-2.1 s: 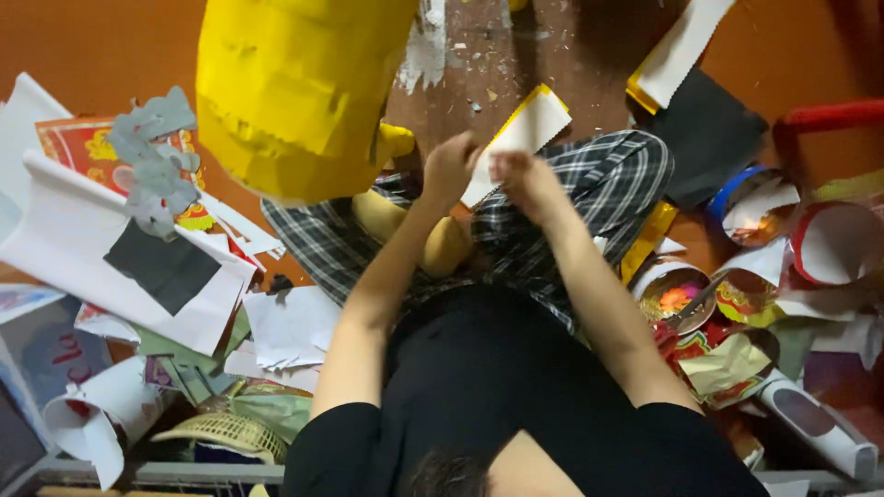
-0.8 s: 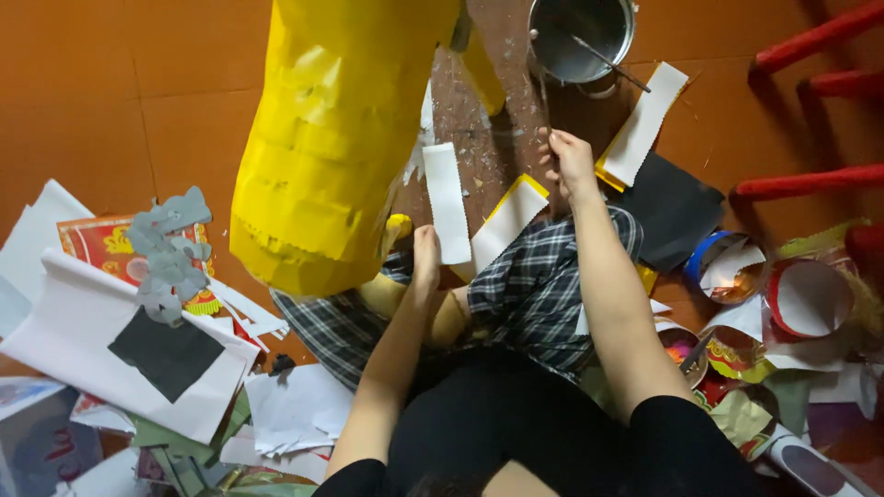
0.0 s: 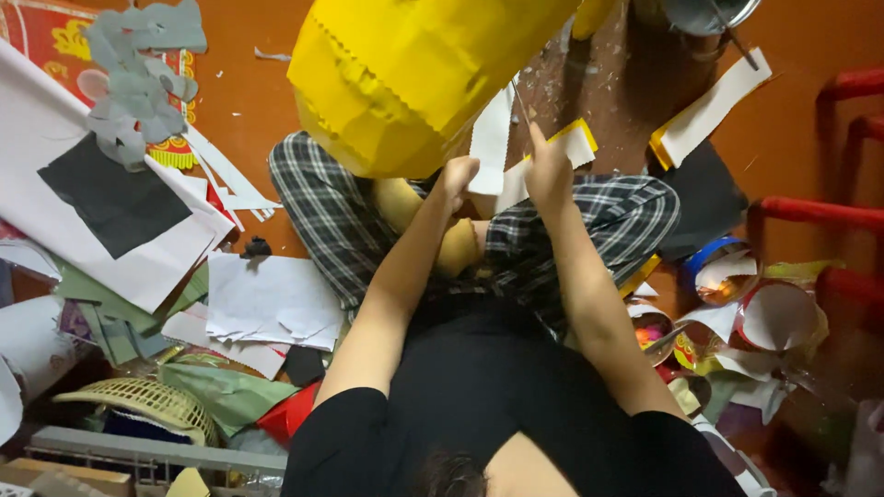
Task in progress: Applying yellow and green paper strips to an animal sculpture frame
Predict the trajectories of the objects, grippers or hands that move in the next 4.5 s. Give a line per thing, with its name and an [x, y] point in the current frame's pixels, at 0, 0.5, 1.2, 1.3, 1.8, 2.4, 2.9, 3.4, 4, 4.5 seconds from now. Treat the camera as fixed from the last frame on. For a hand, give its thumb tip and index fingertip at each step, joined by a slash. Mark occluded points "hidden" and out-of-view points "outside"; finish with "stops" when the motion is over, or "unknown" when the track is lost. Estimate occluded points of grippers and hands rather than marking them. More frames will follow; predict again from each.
thin dark glue brush: [524, 110] [514, 213] [536, 219] [546, 189] [547, 93] [662, 89] outside outside hidden hidden
yellow paper strip with white back: [490, 138] [487, 145] [487, 137] [488, 137] [497, 119] [517, 93] [618, 114] hidden hidden hidden
left hand: [482, 162]/[480, 159] [474, 162]/[472, 165] [476, 154]/[471, 159] [475, 156]/[469, 160] [476, 189]/[474, 150] [501, 151]/[500, 150] [594, 118]/[604, 106] unknown
right hand: [528, 157]/[527, 124] [541, 258]/[529, 240] [553, 266]/[542, 241] [560, 238]/[549, 210] [534, 138]/[523, 113] [612, 128]/[612, 103] [611, 145]/[616, 81] unknown

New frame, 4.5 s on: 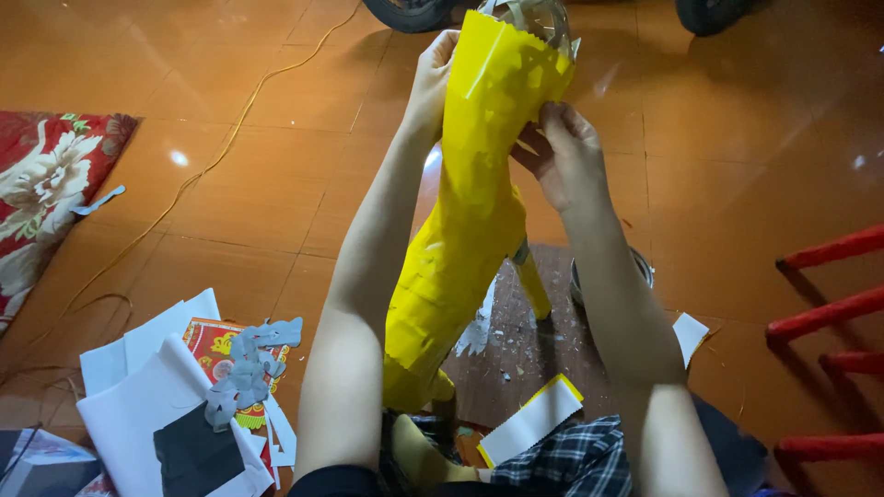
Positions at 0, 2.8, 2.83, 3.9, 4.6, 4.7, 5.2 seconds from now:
yellow paper-covered animal sculpture: [463, 242] [550, 266] [549, 263] [488, 281] stops
thin dark glue brush: hidden hidden hidden [626, 304] [584, 329] [582, 328] [649, 323]
left hand: [473, 47]/[479, 45] [481, 357]/[464, 328] [479, 355]/[462, 327] [492, 427]/[491, 420] [510, 435]/[508, 421] [507, 435]/[509, 424] [476, 401]/[481, 387]
right hand: [549, 109]/[540, 111] [571, 321]/[556, 311] [571, 318]/[554, 310] [612, 321]/[614, 323] [588, 349]/[586, 346] [590, 348]/[579, 350] [647, 356]/[626, 346]

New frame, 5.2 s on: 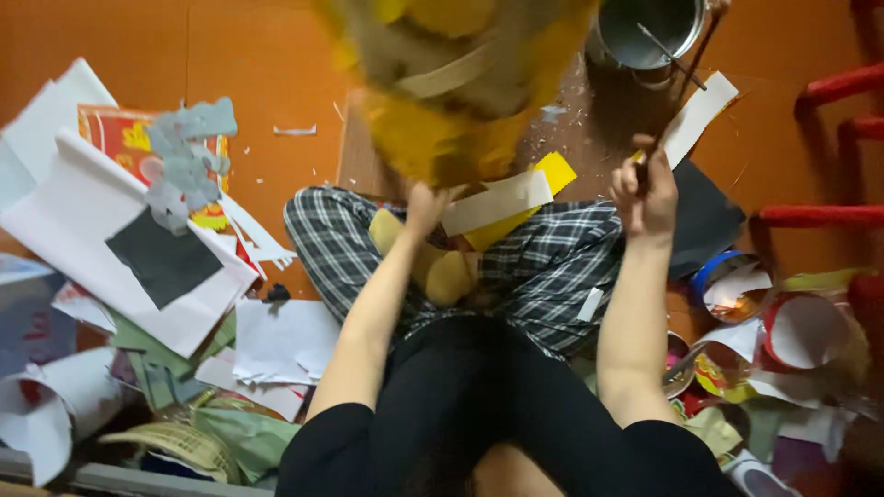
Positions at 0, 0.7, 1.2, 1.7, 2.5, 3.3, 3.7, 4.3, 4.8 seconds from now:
thin dark glue brush: [680, 94] [411, 157] [441, 228] [455, 214] [517, 199] [660, 74] stops
yellow paper strip with white back: [497, 202] [425, 170] [422, 160] [424, 160] [418, 146] [470, 223] [484, 218] outside outside
left hand: [443, 187]/[449, 170] [433, 196]/[427, 190] [430, 196]/[433, 188] [425, 185]/[424, 187] [425, 192]/[428, 185] [468, 208]/[470, 173] [327, 240]/[313, 228] outside outside
right hand: [662, 145]/[638, 132] [451, 178]/[442, 161] [482, 253]/[474, 238] [486, 233]/[476, 217] [531, 200]/[523, 173] [482, 201]/[485, 192] [761, 141]/[792, 144] outside outside

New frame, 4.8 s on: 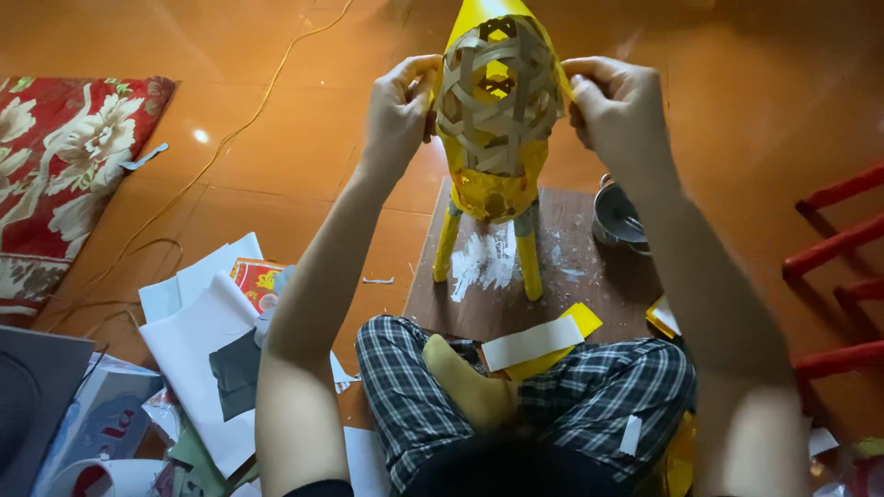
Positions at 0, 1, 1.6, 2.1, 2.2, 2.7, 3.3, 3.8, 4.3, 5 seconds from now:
thin dark glue brush: [645, 243] [645, 243] [645, 243] [645, 243] [645, 243] [662, 235] [622, 266] [621, 284] [486, 330] [474, 308]
yellow paper strip with white back: [495, 14] [466, 44] [485, 51] [500, 57] stops
yellow paper strip with white back: [532, 344] [532, 344] [532, 344] [532, 344] [547, 368] [540, 361] [507, 336] [491, 313] [484, 338] [484, 336]
left hand: [436, 80]/[448, 65] [445, 134]/[440, 89] [405, 218]/[415, 198] [522, 374]/[509, 356] [518, 369]/[508, 362] [520, 374]/[516, 358] [482, 331]/[486, 323] [484, 297]/[478, 287] [475, 331]/[477, 321] [482, 348]/[470, 341]
right hand: [578, 84]/[559, 72] [560, 159]/[565, 105] [611, 261]/[587, 221] [590, 311]/[578, 296] [619, 288]/[612, 279] [663, 279]/[667, 269] [615, 282]/[605, 289] [632, 331]/[622, 326] [534, 361]/[529, 360] [503, 334]/[497, 328]

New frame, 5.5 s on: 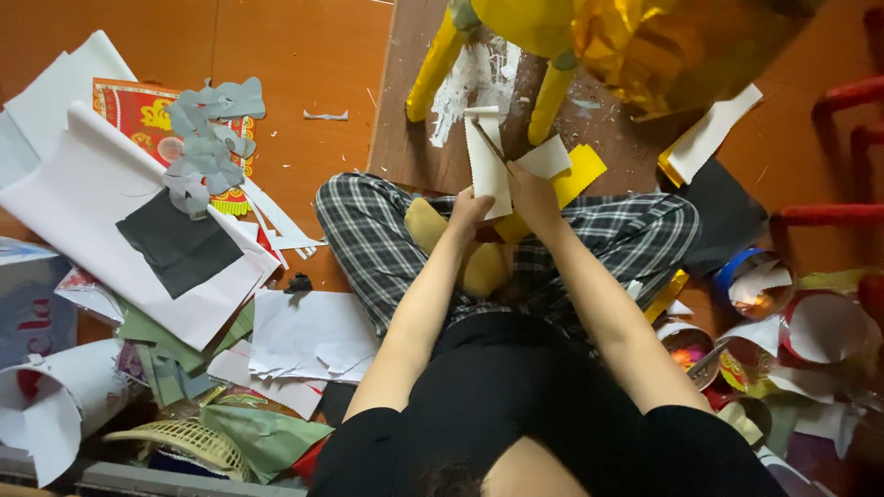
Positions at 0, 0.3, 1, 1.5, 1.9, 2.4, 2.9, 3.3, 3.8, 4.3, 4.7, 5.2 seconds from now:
thin dark glue brush: [495, 149] [501, 146] [519, 216] [625, 221] [720, 72] [817, 132] stops
yellow paper strip with white back: [488, 163] [488, 167] [480, 148] [507, 151] [538, 183] [568, 202] [766, 249] hidden hidden hidden hidden hidden
left hand: [494, 200]/[494, 195] [493, 204]/[494, 189] [478, 168]/[484, 170] [486, 138]/[475, 121] [507, 163]/[515, 145] [541, 199]/[525, 158] [523, 194]/[518, 188] unknown
right hand: [514, 174]/[505, 160] [518, 173]/[512, 157] [548, 238]/[535, 226] [623, 244]/[615, 210] [671, 120]/[686, 83] [591, 205]/[598, 195] outside unknown

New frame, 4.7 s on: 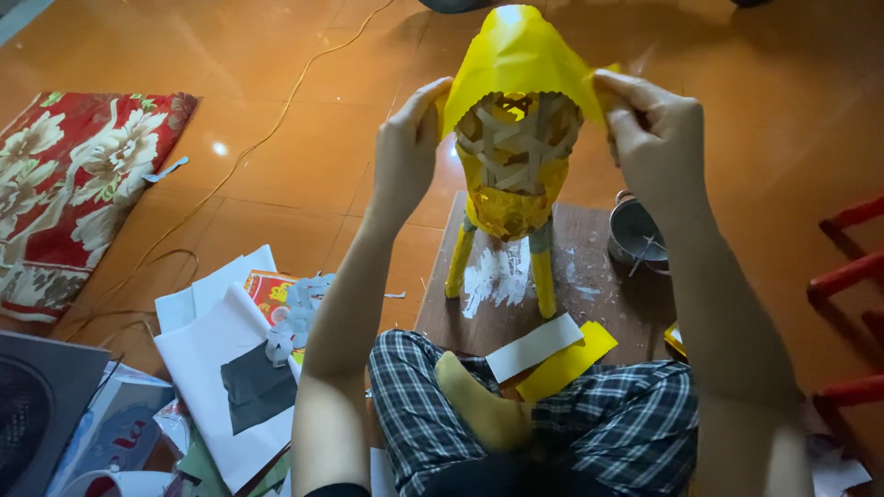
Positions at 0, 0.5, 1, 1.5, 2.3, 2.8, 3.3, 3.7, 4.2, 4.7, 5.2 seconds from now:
thin dark glue brush: [644, 251] [644, 251] [644, 251] [644, 251] [644, 251] [684, 233] [655, 247] [700, 230] [542, 289] [491, 268] [475, 259]
yellow paper strip with white back: [518, 66] [512, 72] [505, 97] [505, 97] [505, 97] [505, 97] [505, 97] hidden hidden hidden hidden
yellow paper strip with white back: [535, 347] [535, 347] [535, 347] [535, 347] [535, 347] [565, 346] [556, 349] [529, 292] [514, 318] [507, 318] [499, 314]
left hand: [436, 111]/[443, 84] [459, 125]/[463, 89] [438, 142]/[434, 98] [414, 177]/[435, 116] [523, 390]/[506, 367] [527, 373]/[521, 354] [517, 375]/[520, 370] [517, 301]/[508, 291] [515, 337]/[508, 322] [518, 355]/[511, 341] [513, 361]/[514, 353]
right hand: [612, 105]/[598, 74] [577, 115]/[570, 82] [588, 135]/[572, 81] [584, 130]/[540, 106] [586, 336]/[581, 328] [664, 295]/[679, 273] [641, 290]/[627, 294] [679, 313]/[658, 303] [569, 357]/[561, 352] [542, 332]/[535, 318] [530, 331]/[524, 319]

